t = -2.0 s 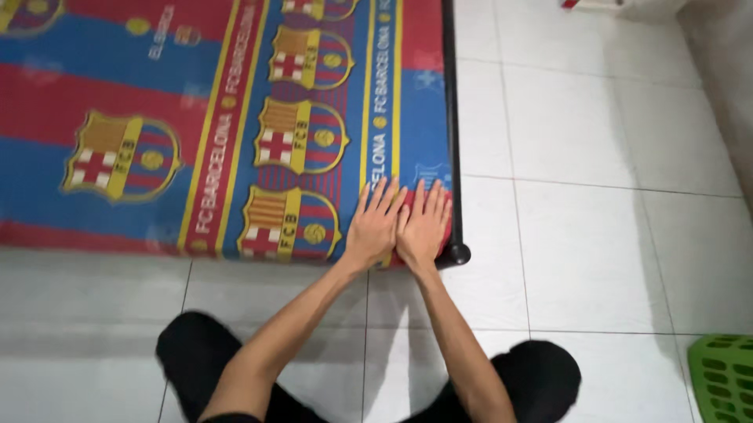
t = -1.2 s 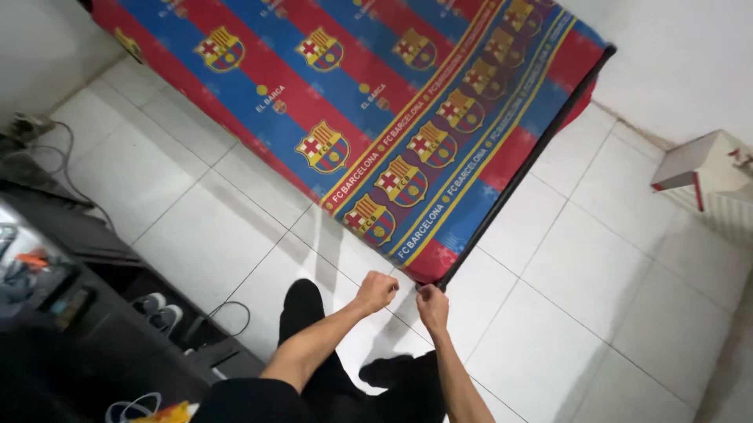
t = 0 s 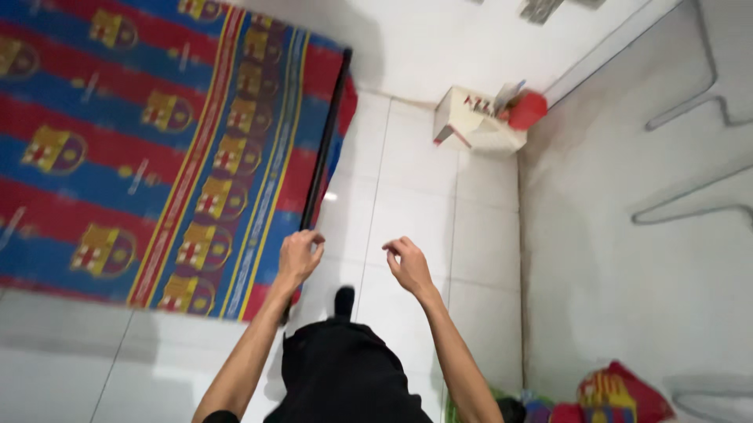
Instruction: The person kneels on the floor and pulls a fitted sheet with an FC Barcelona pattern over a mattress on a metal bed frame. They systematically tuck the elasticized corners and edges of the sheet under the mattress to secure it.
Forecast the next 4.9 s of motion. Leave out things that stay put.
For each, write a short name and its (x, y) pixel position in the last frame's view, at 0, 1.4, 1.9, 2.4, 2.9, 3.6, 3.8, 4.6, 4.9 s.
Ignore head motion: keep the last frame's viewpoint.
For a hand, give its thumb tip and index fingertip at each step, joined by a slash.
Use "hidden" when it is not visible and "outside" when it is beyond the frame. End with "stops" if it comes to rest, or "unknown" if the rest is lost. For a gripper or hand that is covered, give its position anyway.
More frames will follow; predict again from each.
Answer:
red and blue FC Barcelona fitted sheet: (159, 153) (159, 153) (159, 153) (159, 153) (159, 153) (211, 132) (219, 145) stops
left hand: (322, 244)/(322, 241) (375, 127)/(372, 126) (382, 71)/(380, 70) (389, 54)/(388, 53) (353, 85)/(352, 83) (311, 149)/(298, 148) (309, 146)/(293, 142) (310, 146)/(307, 139) (300, 147)/(294, 146)
right hand: (389, 252)/(384, 248) (424, 96)/(421, 95) (420, 56)/(418, 58) (393, 41)/(390, 42) (364, 73)/(364, 75) (318, 119)/(320, 115) (316, 119)/(315, 112) (305, 127)/(305, 128) (315, 127)/(315, 127)

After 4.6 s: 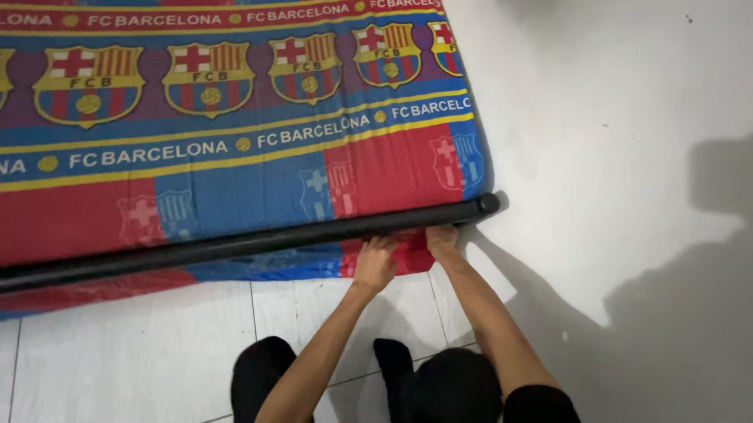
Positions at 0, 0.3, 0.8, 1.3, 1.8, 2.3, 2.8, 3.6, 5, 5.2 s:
red and blue FC Barcelona fitted sheet: (241, 141) (246, 142) (263, 151) (247, 153) (261, 148) (243, 154) (242, 148) (237, 136) (260, 119) (259, 119)
left hand: (391, 262)/(397, 245) (378, 246)/(373, 236) (355, 248)/(354, 242) (364, 251)/(367, 246) (341, 237)/(349, 233) (337, 225)/(352, 216) (327, 222)/(348, 208) (315, 237)/(330, 217) (325, 219)/(336, 213) (326, 218)/(336, 216)
right hand: (431, 217)/(433, 218) (446, 229)/(448, 229) (455, 207)/(447, 202) (417, 225)/(422, 230) (477, 233)/(488, 232) (437, 204)/(426, 200) (430, 211)/(421, 210) (427, 195)/(419, 193) (439, 207)/(438, 208) (438, 205)/(435, 202)

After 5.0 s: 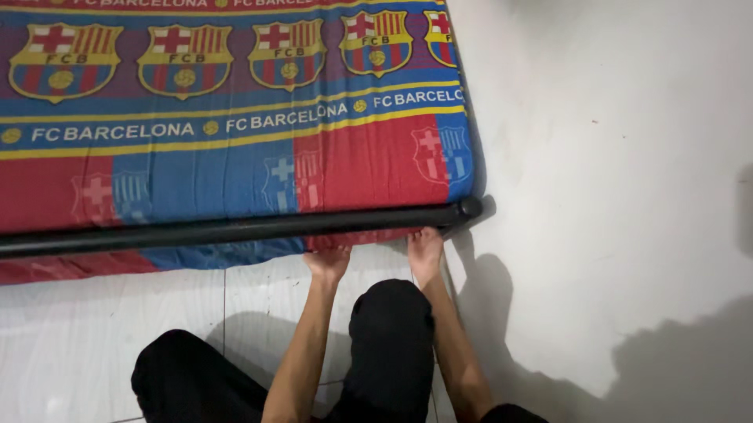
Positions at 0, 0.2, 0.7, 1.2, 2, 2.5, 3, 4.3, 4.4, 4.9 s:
red and blue FC Barcelona fitted sheet: (235, 132) (235, 132) (228, 141) (249, 161) (223, 148) (198, 149) (190, 104) (210, 125) (219, 127) (229, 138)
left hand: (309, 234)/(320, 227) (309, 233)/(320, 231) (308, 237)/(325, 223) (263, 264)/(282, 248) (251, 265)/(278, 249) (245, 264)/(269, 256) (279, 250)/(284, 254) (284, 255)/(288, 252) (287, 254)/(289, 248) (248, 261)/(260, 253)
right hand: (428, 220)/(427, 221) (428, 218)/(425, 215) (380, 247)/(365, 246) (385, 229)/(360, 221) (372, 244)/(347, 239) (387, 254)/(383, 260) (386, 237)/(373, 226) (356, 242)/(347, 244) (351, 247)/(339, 248) (364, 249)/(339, 241)

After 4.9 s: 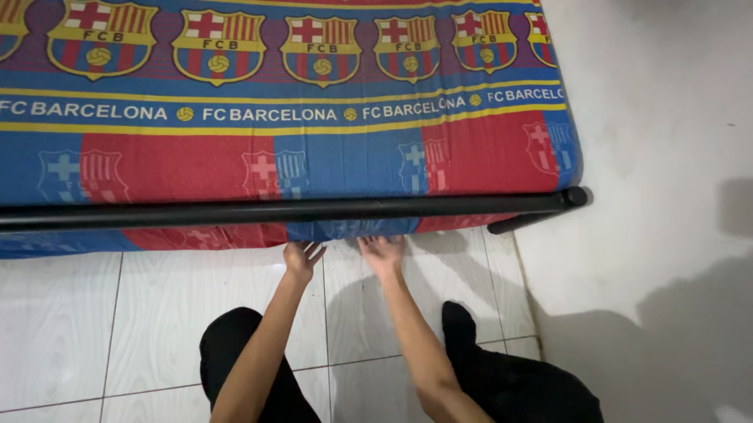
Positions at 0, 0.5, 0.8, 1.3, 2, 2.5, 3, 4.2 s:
red and blue FC Barcelona fitted sheet: (282, 123) (289, 129) (275, 127) (257, 111) (255, 123) (245, 104) (243, 85) (270, 113)
left hand: (294, 236)/(301, 230) (272, 235)/(292, 218) (257, 238)/(279, 226) (232, 228)/(248, 219) (258, 226)/(267, 219) (270, 235)/(276, 230) (279, 233)/(267, 237) (230, 239)/(257, 200)
right hand: (398, 226)/(376, 218) (381, 242)/(366, 232) (369, 236)/(350, 227) (371, 232)/(346, 220) (343, 212)/(342, 214) (348, 226)/(344, 229) (345, 226)/(344, 230) (345, 234)/(342, 233)

